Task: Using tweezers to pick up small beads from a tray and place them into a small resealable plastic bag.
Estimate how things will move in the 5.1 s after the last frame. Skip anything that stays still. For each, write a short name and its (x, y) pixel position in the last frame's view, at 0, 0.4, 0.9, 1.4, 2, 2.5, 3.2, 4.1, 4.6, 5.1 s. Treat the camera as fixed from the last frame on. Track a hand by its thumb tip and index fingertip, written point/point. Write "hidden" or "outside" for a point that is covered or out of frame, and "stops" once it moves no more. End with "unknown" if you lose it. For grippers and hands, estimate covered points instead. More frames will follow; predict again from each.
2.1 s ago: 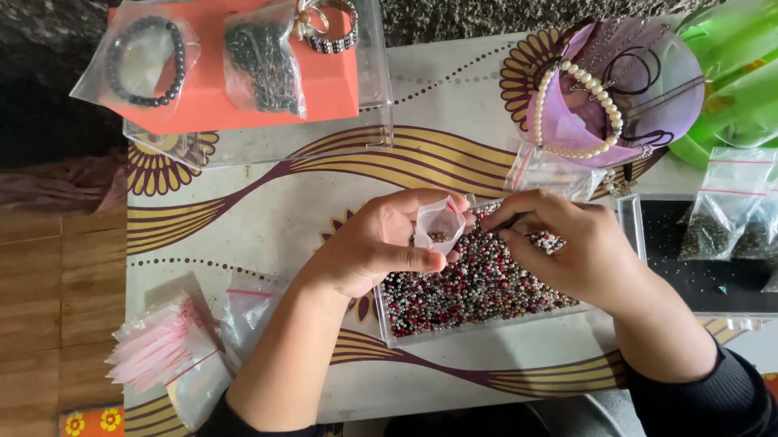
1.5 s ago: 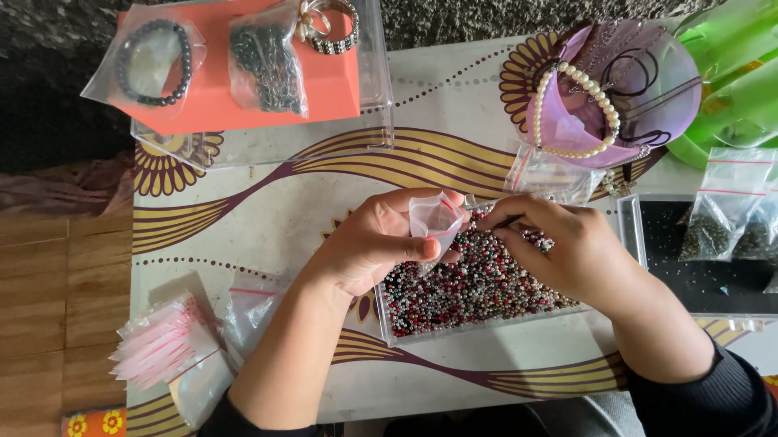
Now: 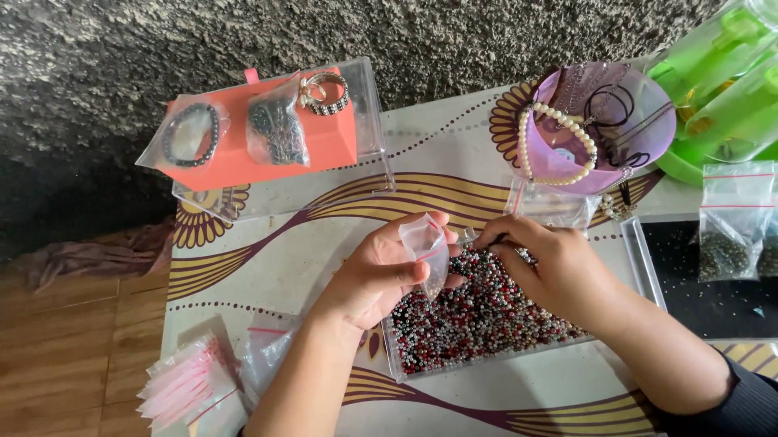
small clear zip bag with red stripe: (425, 251) (456, 280) (425, 246) (425, 245) (432, 246) (437, 251) (420, 237) (446, 263) (415, 237) (426, 240)
thin black tweezers: (496, 242) (499, 257) (500, 244) (500, 248) (497, 257) (524, 251) (494, 260) (548, 268) (511, 254) (488, 267)
left hand: (432, 272)/(447, 218) (461, 322)/(487, 254) (423, 261)/(442, 214) (424, 262)/(444, 216) (428, 265)/(451, 217) (441, 276)/(461, 228) (418, 257)/(437, 207) (455, 302)/(471, 247) (418, 252)/(432, 204) (423, 259)/(444, 211)
right hand: (500, 251)/(485, 239) (533, 256)/(550, 247) (498, 248)/(490, 244) (500, 256)/(485, 247) (501, 266)/(484, 260) (522, 256)/(522, 242) (490, 267)/(476, 259) (563, 267)/(585, 265) (500, 261)/(500, 248) (490, 272)/(474, 265)

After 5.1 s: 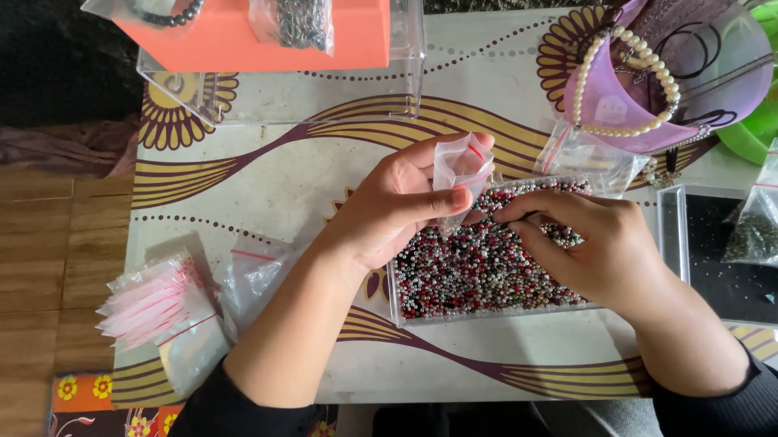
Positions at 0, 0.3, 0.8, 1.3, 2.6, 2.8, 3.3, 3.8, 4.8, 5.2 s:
small clear zip bag with red stripe: (462, 176) (464, 181) (468, 182) (471, 187) (490, 204) (499, 219) (474, 188) (475, 188) (476, 193) (479, 194)
thin black tweezers: (521, 218) (519, 218) (530, 215) (515, 220) (615, 217) (596, 210) (522, 258) (515, 267) (543, 285) (545, 264)
left hand: (462, 198)/(485, 145) (467, 202)/(491, 149) (469, 208)/(494, 155) (471, 214)/(498, 156) (494, 245)/(522, 183) (498, 262)/(530, 203) (476, 217)/(500, 161) (475, 219)/(499, 159) (479, 222)/(500, 163) (481, 224)/(507, 168)
right hand: (521, 224)/(506, 214) (520, 222)/(503, 213) (527, 219)/(513, 212) (519, 224)/(500, 218) (635, 219)/(665, 213) (611, 218)/(630, 209) (522, 264)/(503, 258) (515, 274)/(495, 269) (545, 295)/(525, 293) (545, 271)/(527, 265)

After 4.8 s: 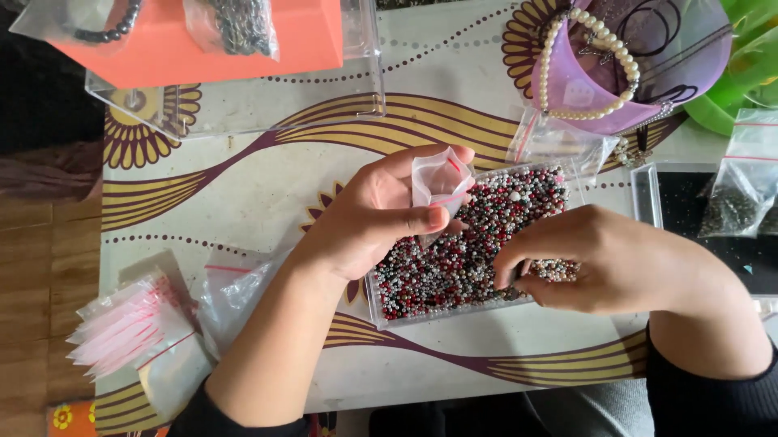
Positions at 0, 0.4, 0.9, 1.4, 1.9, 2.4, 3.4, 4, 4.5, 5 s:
small clear zip bag with red stripe: (439, 188) (441, 189) (444, 190) (444, 190) (472, 233) (439, 185) (457, 210) (447, 194) stops
thin black tweezers: (515, 276) (515, 254) (508, 257) (507, 261) (534, 225) (512, 261) (582, 230) (491, 267) (519, 274) (561, 213)
left hand: (441, 218)/(463, 156) (442, 220)/(469, 161) (444, 222)/(471, 162) (444, 223)/(472, 163) (476, 281)/(507, 207) (439, 215)/(458, 152) (457, 252)/(491, 190) (446, 231)/(475, 163) (454, 238)/(478, 166) (454, 238)/(478, 172)
right hand: (518, 285)/(499, 285) (516, 262)/(497, 257) (506, 264)/(488, 264) (504, 270)/(485, 268) (582, 218)/(603, 216) (510, 270)/(491, 268) (607, 231)/(615, 219) (495, 270)/(473, 268) (527, 271)/(525, 275) (581, 211)/(601, 203)

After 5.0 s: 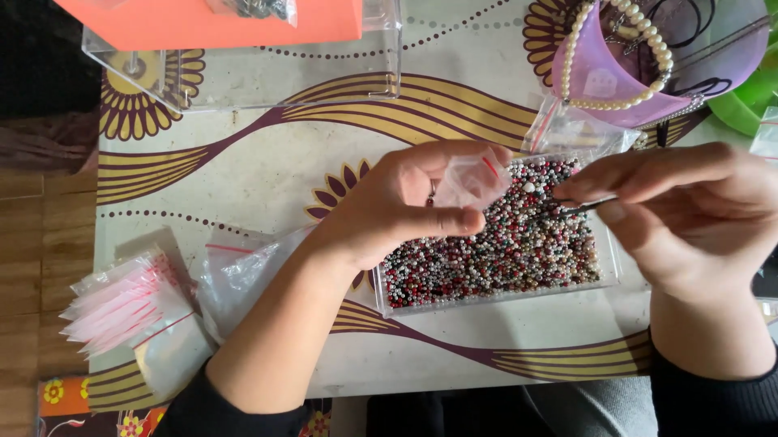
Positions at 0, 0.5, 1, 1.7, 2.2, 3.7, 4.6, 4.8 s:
small clear zip bag with red stripe: (472, 183) (453, 171) (484, 213) (469, 183) (471, 183) (481, 200) (494, 223) (490, 215)
thin black tweezers: (586, 206) (508, 234) (617, 207) (547, 205) (558, 200) (555, 205) (604, 203) (634, 190)
left hand: (475, 227)/(501, 160) (452, 196)/(481, 131) (472, 261)/(524, 200) (470, 212)/(500, 154) (471, 217)/(504, 158) (483, 241)/(516, 176) (494, 270)/(532, 204) (487, 257)/(525, 189)
right hand: (607, 205)/(630, 198) (510, 232)/(497, 232) (647, 215)/(676, 220) (549, 209)/(530, 209) (563, 202)/(542, 199) (562, 210)/(546, 200) (666, 215)/(692, 214) (679, 199)/(714, 188)

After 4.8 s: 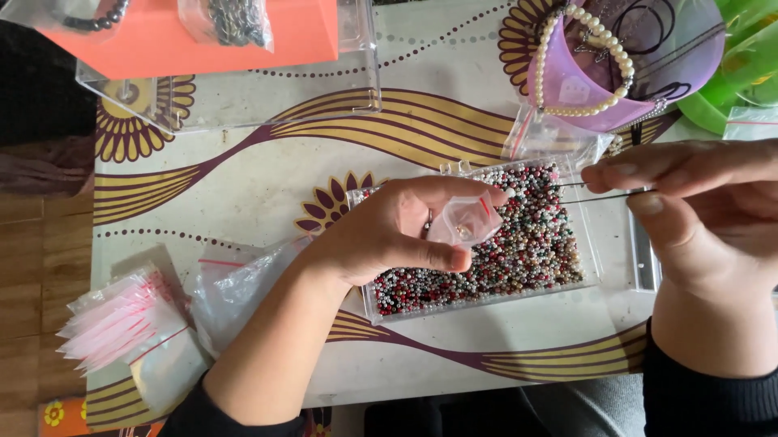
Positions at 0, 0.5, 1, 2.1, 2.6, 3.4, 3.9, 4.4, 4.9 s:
small clear zip bag with red stripe: (463, 222) (448, 195) (458, 213) (451, 200) (440, 192) (462, 220) (443, 191) (448, 197) (449, 202)
thin black tweezers: (598, 193) (515, 214) (574, 207) (554, 220) (523, 237) (574, 229) (536, 278) (529, 272) (534, 283)
left hand: (460, 262)/(498, 196) (447, 231)/(477, 169) (455, 255)/(492, 194) (454, 240)/(483, 180) (442, 224)/(466, 164) (462, 263)/(494, 197) (441, 226)/(466, 166) (445, 238)/(476, 172) (446, 241)/(480, 177)
right hand: (640, 200)/(669, 189) (518, 214)/(501, 213) (598, 210)/(612, 208) (567, 222)/(573, 217) (529, 240)/(507, 234) (617, 234)/(627, 227) (545, 277)/(522, 282) (536, 268)/(516, 272) (548, 276)/(524, 280)

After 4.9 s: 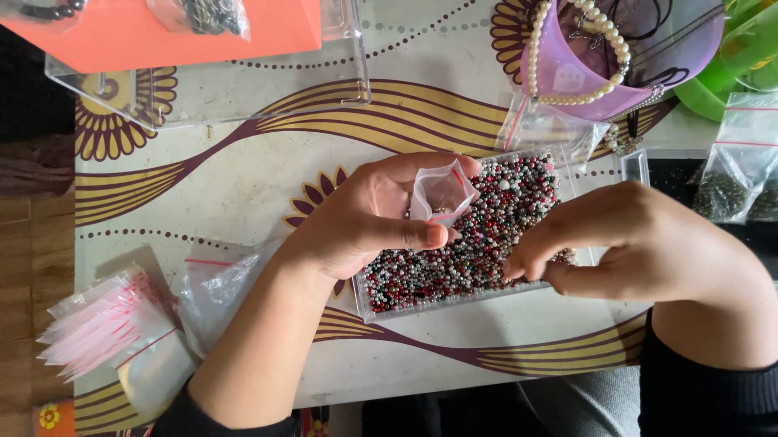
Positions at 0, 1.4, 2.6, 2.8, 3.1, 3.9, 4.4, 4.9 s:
small clear zip bag with red stripe: (441, 197) (461, 214) (472, 225) (469, 222) (472, 225) (473, 230) stops
thin black tweezers: (530, 279) (567, 258) (550, 256) (542, 251) (554, 249) (546, 246) (591, 254) (541, 244)
left hand: (438, 238)/(474, 170) (459, 256)/(493, 190) (474, 266)/(501, 202) (472, 262)/(500, 196) (479, 267)/(506, 206) (479, 273)/(505, 208) (483, 284)/(512, 212) (479, 274)/(508, 209)
right hand: (544, 271)/(519, 276) (547, 262)/(557, 239) (547, 259)/(553, 257) (541, 253)/(546, 253) (567, 250)/(566, 252) (531, 252)/(529, 241) (567, 255)/(607, 251) (524, 250)/(525, 240)

